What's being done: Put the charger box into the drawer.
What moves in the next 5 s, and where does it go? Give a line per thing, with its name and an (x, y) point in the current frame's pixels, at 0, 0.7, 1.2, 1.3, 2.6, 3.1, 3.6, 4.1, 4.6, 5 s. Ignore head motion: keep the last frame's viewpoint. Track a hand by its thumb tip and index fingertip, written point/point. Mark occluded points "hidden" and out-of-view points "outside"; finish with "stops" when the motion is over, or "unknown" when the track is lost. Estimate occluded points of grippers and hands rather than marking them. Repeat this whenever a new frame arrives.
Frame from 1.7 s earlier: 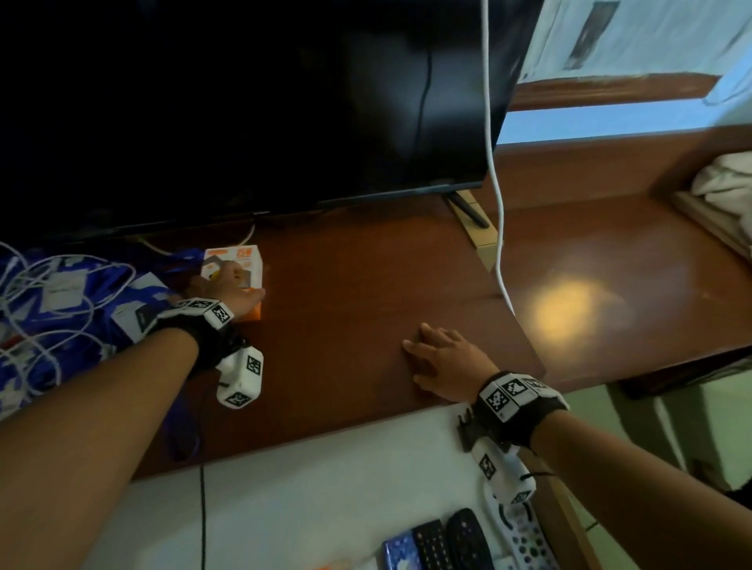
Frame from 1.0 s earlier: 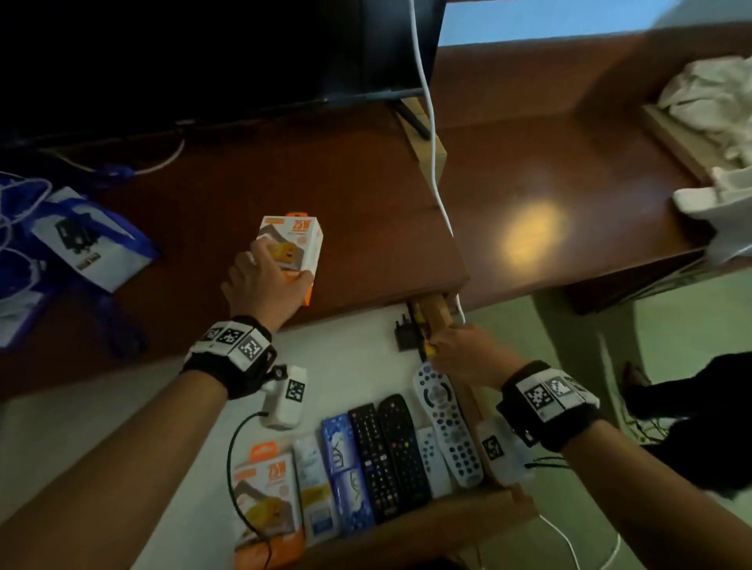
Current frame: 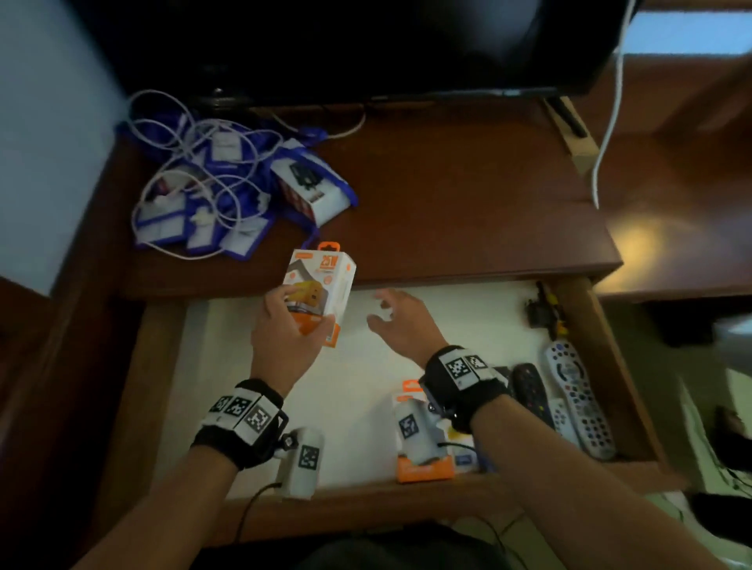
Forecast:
orange and white charger box: (317, 289) (242, 261) (243, 268) (242, 273) (354, 413) (354, 437) (357, 425) (370, 438) stops
white and red ONESAM charger box: (313, 185) (305, 180) (317, 190) (318, 198) (385, 331) (320, 344) (295, 379) (322, 414) (316, 426) (316, 433)
left hand: (334, 318)/(294, 293) (271, 303)/(235, 272) (270, 303)/(235, 265) (265, 302)/(234, 265) (365, 449)/(348, 364) (311, 344)/(303, 347) (283, 401)/(269, 371) (303, 433)/(296, 394) (329, 421)/(305, 356) (333, 431)/(298, 375)
right hand: (367, 319)/(372, 298) (308, 241)/(305, 199) (309, 216)/(335, 184) (312, 192)/(336, 184) (389, 348)/(408, 345) (304, 388)/(339, 349) (352, 416)/(351, 376) (356, 428)/(347, 392) (378, 419)/(369, 393) (380, 423)/(371, 399)

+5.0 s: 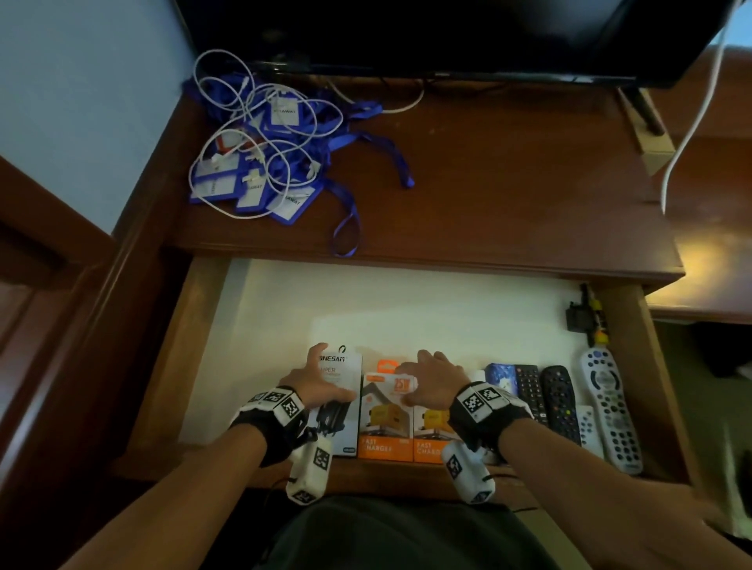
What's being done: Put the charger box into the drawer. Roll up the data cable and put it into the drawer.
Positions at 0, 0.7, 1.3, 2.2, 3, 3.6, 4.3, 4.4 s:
white data cable: (237, 172) (237, 172) (237, 172) (233, 174) outside outside (388, 1) (390, 42)
left hand: (356, 401)/(327, 344) (328, 362)/(311, 335) (244, 198)/(205, 167) (238, 231)/(223, 196) outside outside (186, 66)/(194, 95) (183, 53)/(206, 97)
right hand: (403, 401)/(395, 378) (387, 313)/(391, 288) (386, 281)/(409, 222) (386, 287)/(409, 223) (366, 244)/(392, 200) outside (551, 40)/(534, 64) (516, 130)/(506, 144)

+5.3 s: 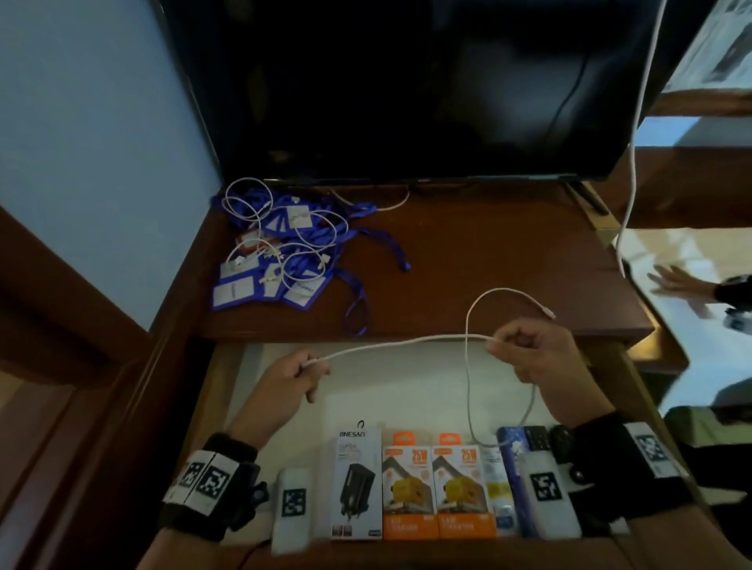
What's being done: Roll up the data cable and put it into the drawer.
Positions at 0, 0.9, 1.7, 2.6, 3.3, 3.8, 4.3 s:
white data cable: (452, 337) (450, 316) (417, 400) (411, 360) (360, 306) (371, 340) (420, 360)
left hand: (322, 362)/(327, 377) (348, 341)/(346, 362) (362, 316)/(380, 324) (389, 330)/(399, 360) (299, 297)/(296, 317) (358, 292)/(373, 318) (407, 328)/(415, 360)
right hand: (485, 344)/(496, 349) (474, 343)/(488, 363) (428, 393)/(429, 404) (419, 335)/(419, 365) (446, 366)/(464, 370) (390, 380)/(395, 393) (443, 319)/(439, 341)

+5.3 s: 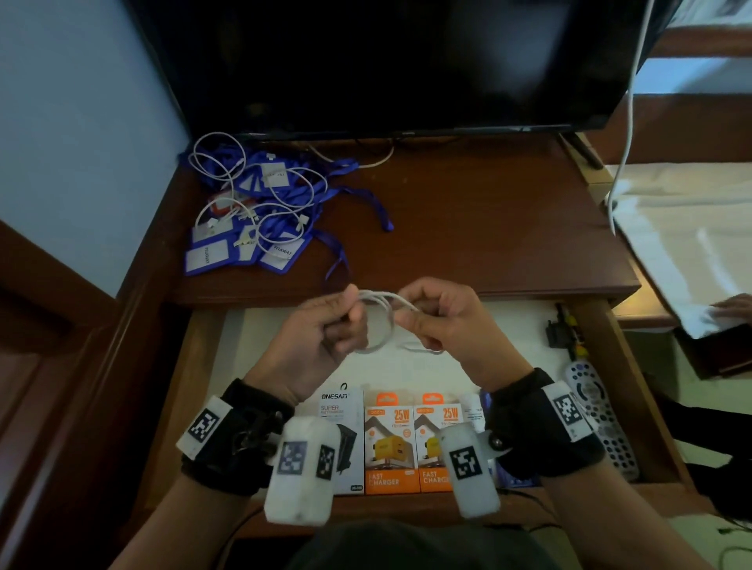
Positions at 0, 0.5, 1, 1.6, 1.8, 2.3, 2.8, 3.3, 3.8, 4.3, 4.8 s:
white data cable: (378, 317) (314, 270) (323, 307) (367, 321) (372, 330) (376, 334) (376, 353) (317, 298) (362, 321) (381, 342) (374, 330)
left hand: (353, 288)/(359, 320) (274, 261)/(281, 272) (304, 269)/(324, 293) (361, 301)/(375, 327) (366, 301)/(382, 337) (372, 295)/(360, 337) (372, 318)/(372, 347) (290, 271)/(297, 291) (359, 290)/(372, 315) (378, 310)/(392, 341) (364, 302)/(349, 329)
right hand: (397, 313)/(396, 312) (391, 335)/(400, 342) (368, 354)/(373, 365) (371, 335)/(372, 354) (390, 308)/(392, 330) (384, 311)/(385, 336) (374, 324)/(379, 341) (404, 325)/(421, 329) (378, 345)/(372, 347) (385, 317)/(404, 310) (387, 321)/(390, 329)

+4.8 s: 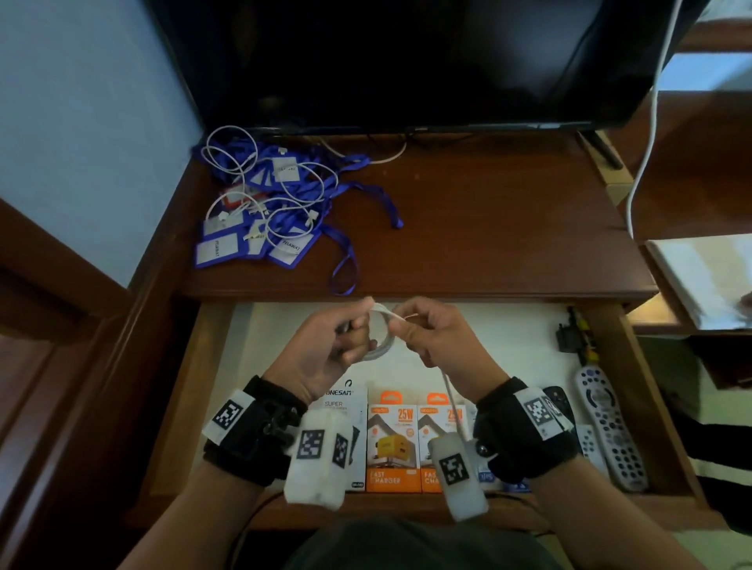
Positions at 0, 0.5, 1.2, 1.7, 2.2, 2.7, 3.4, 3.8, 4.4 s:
white data cable: (378, 329) (363, 314) (375, 302) (380, 304) (392, 309) (387, 311) (373, 311) (386, 325) (381, 324)
left hand: (369, 300)/(353, 327) (338, 286)/(331, 316) (361, 281)/(361, 309) (360, 284)/(384, 311) (377, 295)/(382, 317) (377, 309)/(368, 307) (365, 307)/(361, 316) (382, 322)/(381, 338) (373, 320)/(380, 323)
right hand: (392, 320)/(395, 328) (397, 330)/(397, 335) (384, 311)/(375, 314) (393, 306)/(389, 309) (399, 325)/(405, 309) (409, 335)/(408, 338) (415, 330)/(413, 340) (407, 333)/(407, 340) (387, 337)/(384, 331)

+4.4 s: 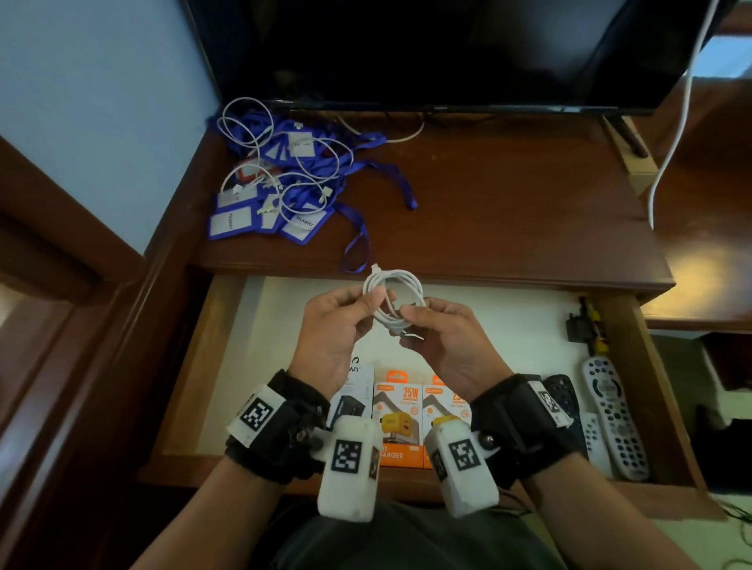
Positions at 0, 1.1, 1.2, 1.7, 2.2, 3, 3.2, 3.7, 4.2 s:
white data cable: (394, 299) (377, 310) (371, 310) (294, 322) (230, 404) (221, 418) stops
white data cable: (282, 165) (282, 165) (282, 165) (282, 165) (282, 165) (276, 179) (275, 183) (282, 195) (323, 186)
left hand: (386, 294)/(392, 297) (361, 298)/(372, 305) (355, 302)/(363, 306) (292, 326)/(292, 321) (243, 394)/(232, 395) (225, 420)/(223, 412) (227, 422)/(219, 414) (269, 304)/(250, 270) (304, 230)/(307, 220)
right hand: (399, 312)/(396, 307) (393, 311)/(391, 320) (388, 313)/(383, 325) (335, 314)/(336, 323) (288, 250)/(288, 245) (290, 206)/(294, 219) (302, 206)/(306, 217) (328, 210)/(321, 216) (361, 126)/(354, 128)

